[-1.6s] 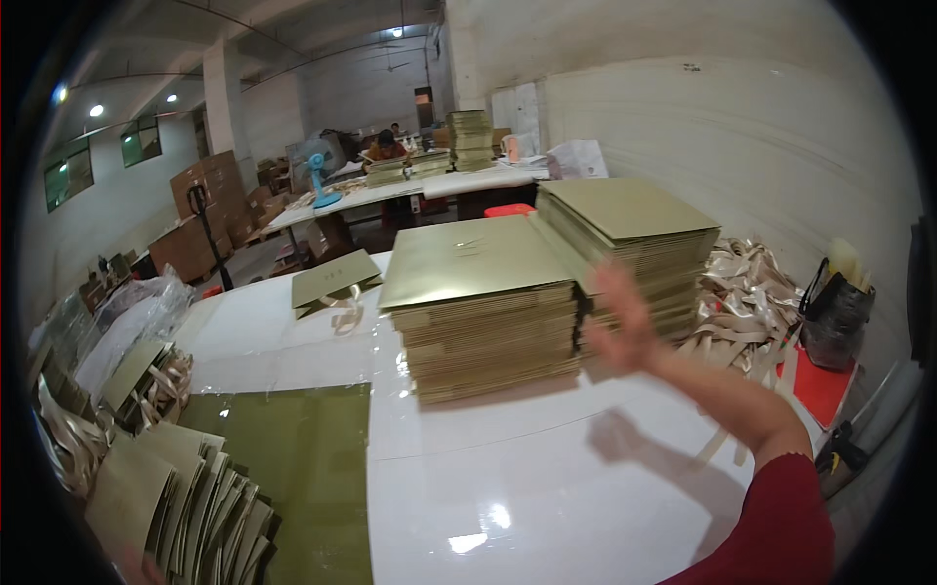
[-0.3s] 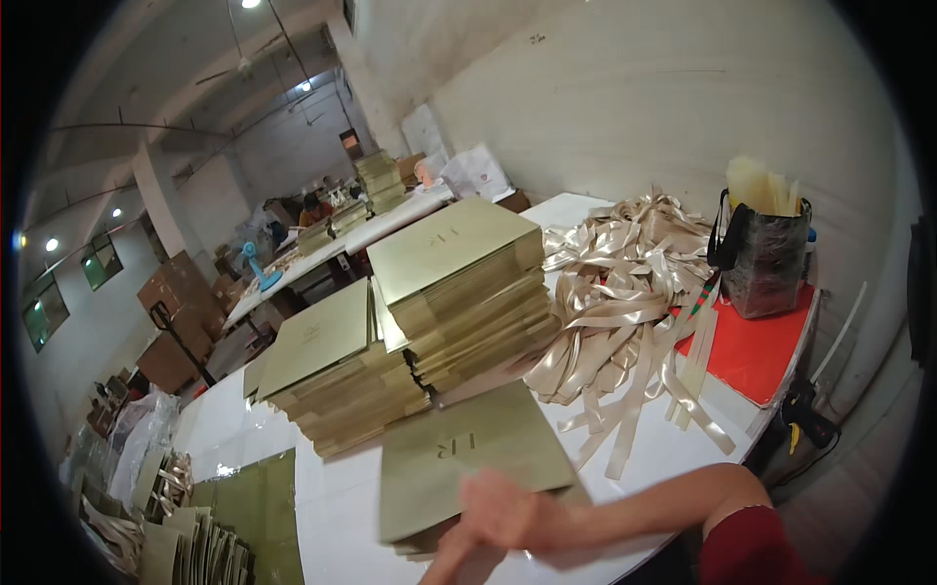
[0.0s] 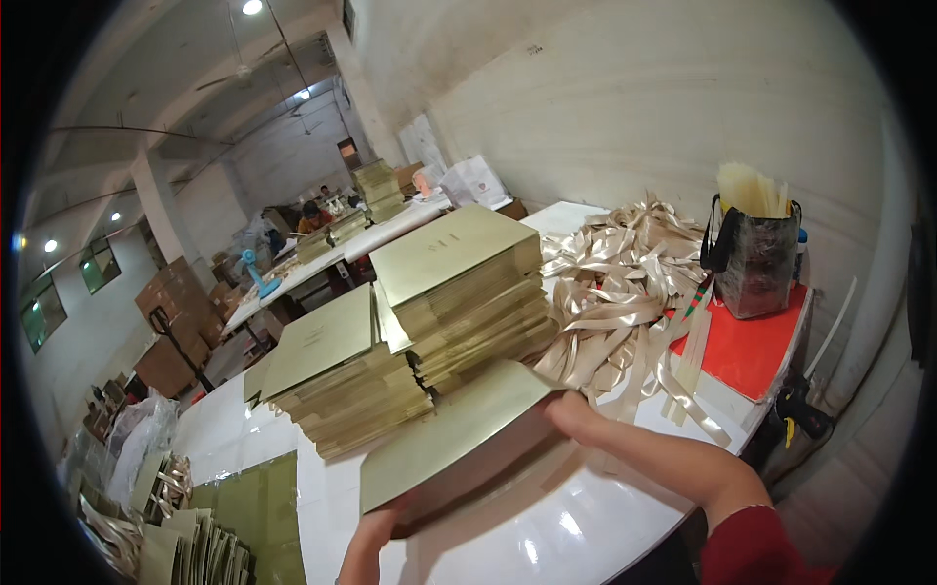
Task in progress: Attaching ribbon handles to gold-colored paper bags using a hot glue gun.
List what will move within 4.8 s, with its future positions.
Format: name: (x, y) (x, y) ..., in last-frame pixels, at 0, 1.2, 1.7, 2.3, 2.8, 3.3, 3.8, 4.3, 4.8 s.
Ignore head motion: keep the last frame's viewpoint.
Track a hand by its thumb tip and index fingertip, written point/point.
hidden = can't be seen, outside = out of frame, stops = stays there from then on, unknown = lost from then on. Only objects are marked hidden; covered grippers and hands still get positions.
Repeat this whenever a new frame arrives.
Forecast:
gold paper bag: (457, 443) (455, 465) (455, 465) (455, 465) (465, 456) (475, 454) (471, 464) (444, 474) (448, 465)
champagne satin ribbon: hidden (671, 380) (568, 500) outside outside outside outside (513, 531) outside
left hand: (424, 494)/(426, 488) (491, 553)/(489, 532) outside (468, 536)/(458, 526) (512, 480)/(512, 480) (518, 472)/(518, 478) (523, 495)/(515, 499) (532, 557)/(508, 511) (429, 540)/(431, 539)
right hand: (525, 440)/(519, 437) (654, 433)/(649, 439) (634, 404)/(629, 406) (542, 514)/(540, 523) (531, 491)/(534, 502) (530, 485)/(531, 499) (519, 508)/(520, 515) (510, 532)/(515, 547) (443, 525)/(450, 514)

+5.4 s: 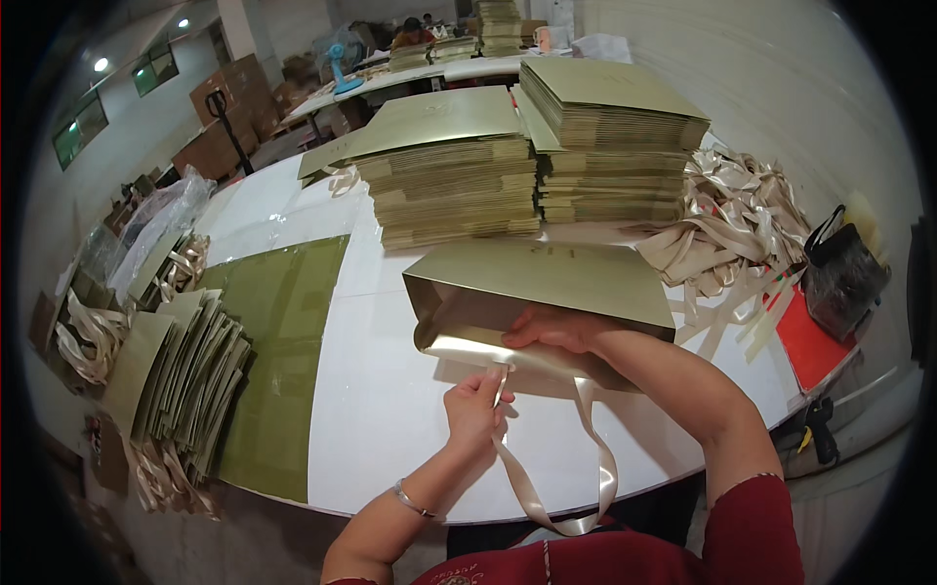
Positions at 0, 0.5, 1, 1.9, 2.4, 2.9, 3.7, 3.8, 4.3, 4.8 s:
gold paper bag: (539, 300) (546, 299) (580, 315) (583, 281) (591, 285) (591, 285) (605, 311) stops
champagne satin ribbon: (571, 526) (557, 527) (556, 524) (565, 517) (574, 517) (576, 517) (602, 514) stops
black and yellow hot glue gun: (820, 430) (820, 430) (820, 430) (820, 430) (820, 430) (820, 430) (814, 438) (808, 433) (713, 434) (717, 428)
left hand: (497, 370)/(503, 383) (507, 386)/(515, 403) (485, 416)/(491, 413) (508, 384)/(519, 377) (505, 390)/(523, 383) (514, 389)/(528, 373) (579, 440)/(608, 416) (589, 441)/(616, 413) (611, 450)/(614, 414) (551, 433)/(558, 422)
right hand: (502, 345)/(507, 337) (502, 376)/(503, 365) (647, 410)/(649, 401) (611, 411)/(609, 397) (624, 368)/(625, 369) (689, 368)/(691, 353) (788, 457)/(797, 429) (771, 476)/(778, 432) (679, 488)/(682, 456) (686, 489)/(688, 454)

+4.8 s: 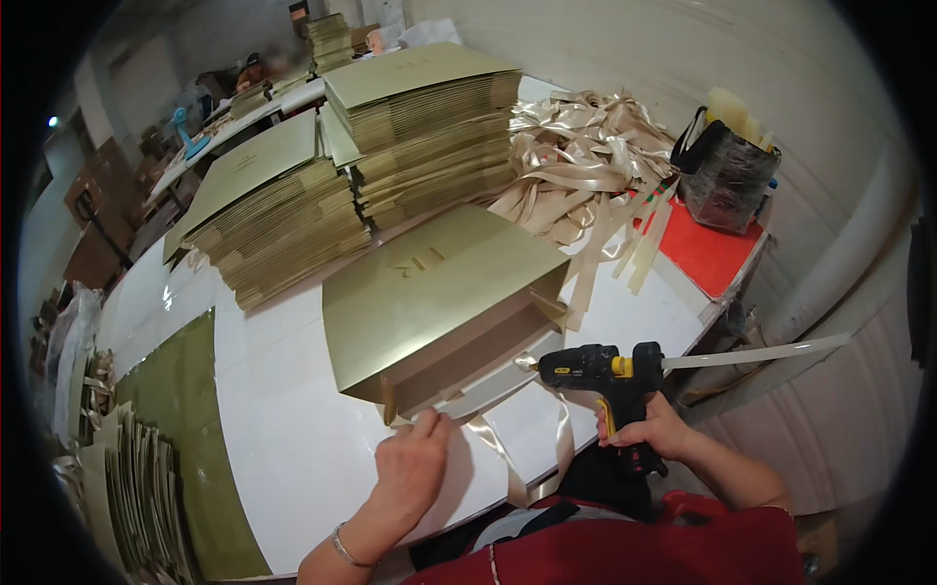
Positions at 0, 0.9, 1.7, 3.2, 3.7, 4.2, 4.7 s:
gold paper bag: (442, 304) (438, 306) (440, 304) (416, 311) (421, 323) (430, 314) (431, 389)
champagne satin ribbon: (536, 494) (529, 492) (541, 489) (540, 495) (534, 496) (524, 502) (560, 506)
black and yellow hot glue gun: (615, 377) (551, 405) (586, 343) (750, 326) stops
left hand: (445, 437)/(447, 424) (446, 440)/(448, 437) (452, 442)/(452, 441) (426, 393)/(417, 374) (465, 437)/(442, 430) (491, 436)/(473, 419) (386, 496)/(384, 472)
right hand: (612, 445)/(599, 410) (575, 464)/(555, 433) (604, 400)/(610, 370) (481, 369)/(475, 355) (491, 421)/(507, 406) (422, 337)/(426, 345) (512, 431)/(488, 397)

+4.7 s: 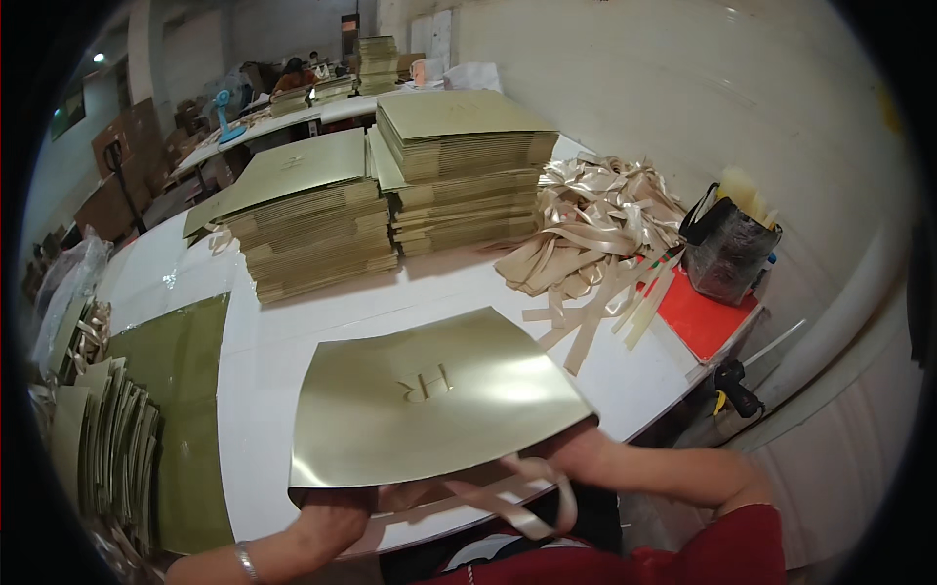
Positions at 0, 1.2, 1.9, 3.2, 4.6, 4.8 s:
gold paper bag: (436, 407) (409, 357) (439, 336) (457, 318) (402, 339) (400, 346)
champagne satin ribbon: (542, 526) (376, 306) (459, 274) (476, 254) (418, 282) (429, 279)
champagne satin ribbon: hidden hidden (551, 420) (509, 517) (498, 489) (498, 501)
left hand: (372, 501)/(374, 478) (374, 403)/(386, 345) (531, 468)/(529, 447) (487, 355)/(486, 364) (488, 441)/(481, 368) (501, 483)/(478, 394)
right hand: (506, 454)/(486, 422) (563, 293)/(558, 278) (577, 403)/(571, 378) (520, 379)/(516, 387) (474, 420)/(465, 427) (464, 437)/(455, 442)

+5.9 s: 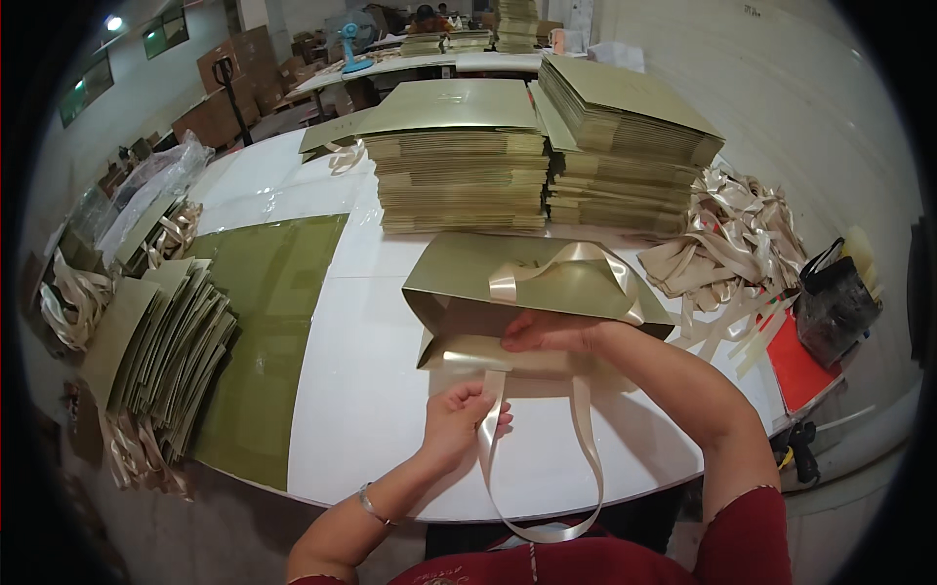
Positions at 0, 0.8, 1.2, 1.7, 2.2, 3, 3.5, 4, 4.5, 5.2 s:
gold paper bag: (530, 297) (542, 308) (554, 313) (548, 296) (537, 311) (558, 303) (560, 301) (561, 300) (554, 301) (564, 295)
champagne satin ribbon: (583, 250) (606, 269) (615, 286) (603, 267) (565, 227) (654, 245) (665, 253) (673, 260) (674, 272) (602, 373)
champagne satin ribbon: (546, 535) (544, 536) (528, 536) (557, 519) (553, 512) (550, 515) (552, 523) (577, 527) stops
black and yellow hot glue gun: (801, 452) (801, 452) (801, 452) (801, 452) (801, 452) (801, 452) (801, 452) (790, 459) (725, 452) (666, 421)
left hand: (490, 389)/(497, 395) (503, 389)/(506, 411) (486, 399)/(484, 378) (460, 404)/(471, 395) (487, 405)/(490, 395) (486, 393)/(487, 390) (487, 391)/(492, 385) (539, 420)/(554, 400) (575, 424)/(574, 399) (558, 400)/(566, 382)
right hand: (501, 346)/(503, 347) (503, 375)/(500, 364) (520, 418)/(509, 379) (620, 376)/(605, 356) (548, 222)/(554, 235) (582, 423)/(589, 419) (610, 429)/(615, 418) (786, 461)/(778, 462) (694, 506)/(689, 466) (654, 473)/(644, 453)

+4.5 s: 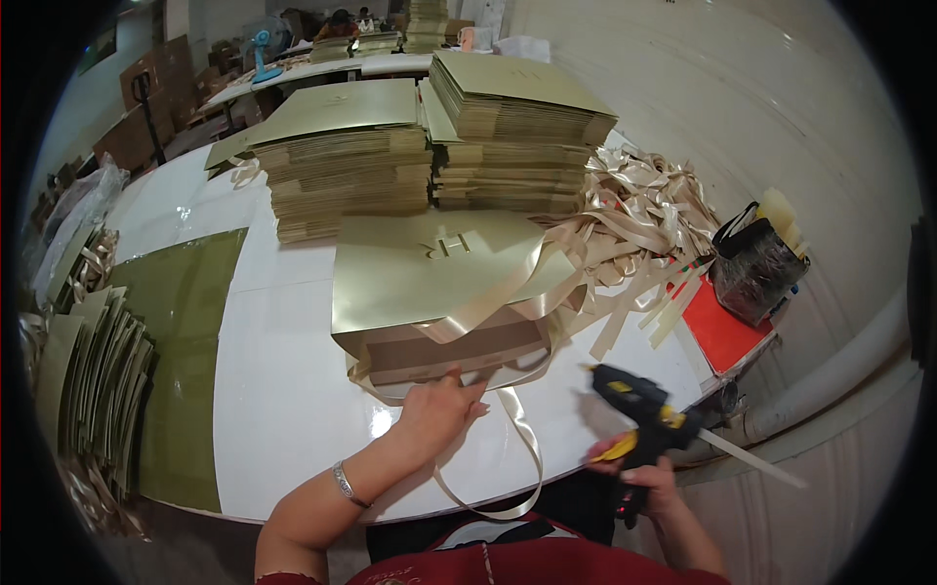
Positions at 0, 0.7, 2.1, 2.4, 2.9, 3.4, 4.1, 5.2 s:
champagne satin ribbon: (564, 249) (503, 357) (447, 219) (461, 221) (460, 223) (456, 228) (468, 227) (466, 223)
champagne satin ribbon: (505, 515) (504, 513) (503, 517) (505, 519) (520, 515) (525, 515) (520, 518) (500, 507)
black and yellow hot glue gun: (649, 421) (577, 398) (577, 407) (556, 398) (529, 379) (471, 385) (602, 376) (745, 405)
left hand: (484, 412)/(479, 387) (463, 390)/(469, 371) (435, 360)/(434, 336) (396, 412)/(395, 408) (399, 411)/(400, 406) (412, 420)/(407, 418) (415, 417)/(401, 418) (438, 389)/(437, 361)
right hand: (627, 478)/(614, 440) (575, 451)/(562, 432) (572, 464)/(575, 448) (551, 461)/(539, 432) (537, 447)/(523, 424) (483, 436)/(465, 418) (604, 437)/(591, 402) (474, 372)/(481, 355)

